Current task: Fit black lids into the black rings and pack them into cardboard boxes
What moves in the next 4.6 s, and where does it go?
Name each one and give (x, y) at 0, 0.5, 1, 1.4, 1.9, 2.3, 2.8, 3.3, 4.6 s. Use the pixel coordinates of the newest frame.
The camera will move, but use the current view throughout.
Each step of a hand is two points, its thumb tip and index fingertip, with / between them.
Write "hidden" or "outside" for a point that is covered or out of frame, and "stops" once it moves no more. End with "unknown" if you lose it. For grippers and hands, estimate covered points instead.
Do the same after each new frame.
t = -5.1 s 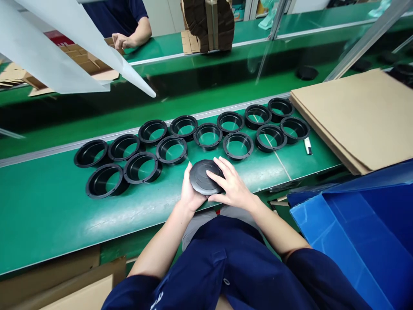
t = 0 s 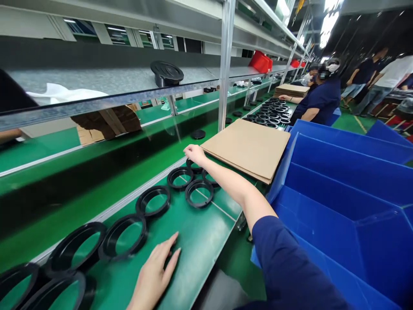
black round vented lid: (198, 134) (193, 135) (161, 137) outside outside outside outside outside (194, 203)
right hand: (185, 151)/(183, 154) (194, 131)/(193, 133) (166, 140)/(170, 140) (128, 270)/(137, 261) outside/(129, 274) outside outside outside (190, 215)/(198, 188)

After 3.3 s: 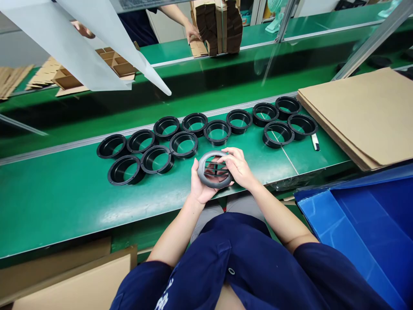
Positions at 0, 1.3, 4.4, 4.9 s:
black round vented lid: (216, 170) (268, 133) hidden hidden
left hand: (197, 158)/(220, 157) (217, 149)/(230, 152) unknown
right hand: (227, 161)/(216, 164) (257, 142)/(274, 125) (182, 180)/(180, 178) unknown

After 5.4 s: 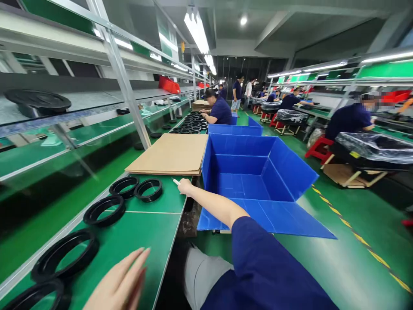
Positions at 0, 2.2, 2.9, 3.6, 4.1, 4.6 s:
white utility knife: (177, 183) (346, 200) (407, 156) (328, 157) (299, 140) (284, 142)
blue corrugated plastic box: (252, 177) (269, 162) (317, 128) (262, 142) (259, 131) (261, 137)
right hand: (180, 190)/(178, 188) (339, 187)/(341, 194) (390, 142)/(394, 148) (324, 146)/(319, 155) (295, 135)/(288, 144) (287, 144)/(281, 145)

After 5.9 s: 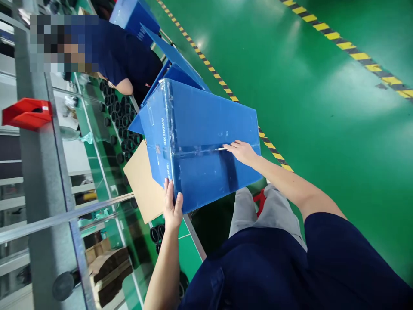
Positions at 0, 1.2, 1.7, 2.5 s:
white utility knife: (225, 149) (198, 153) (203, 152) (228, 149)
right hand: (230, 149)/(223, 147) (206, 153)/(197, 150) (211, 152)/(203, 149) (235, 148)/(227, 146)

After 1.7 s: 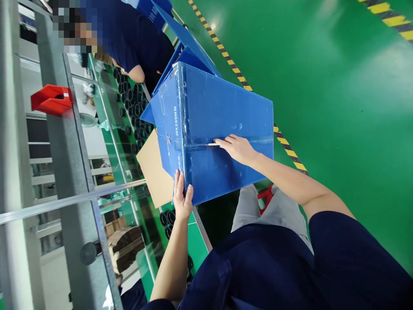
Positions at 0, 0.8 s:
white utility knife: (215, 144) (240, 142)
right hand: (223, 145)/(215, 142) (248, 142)/(240, 140)

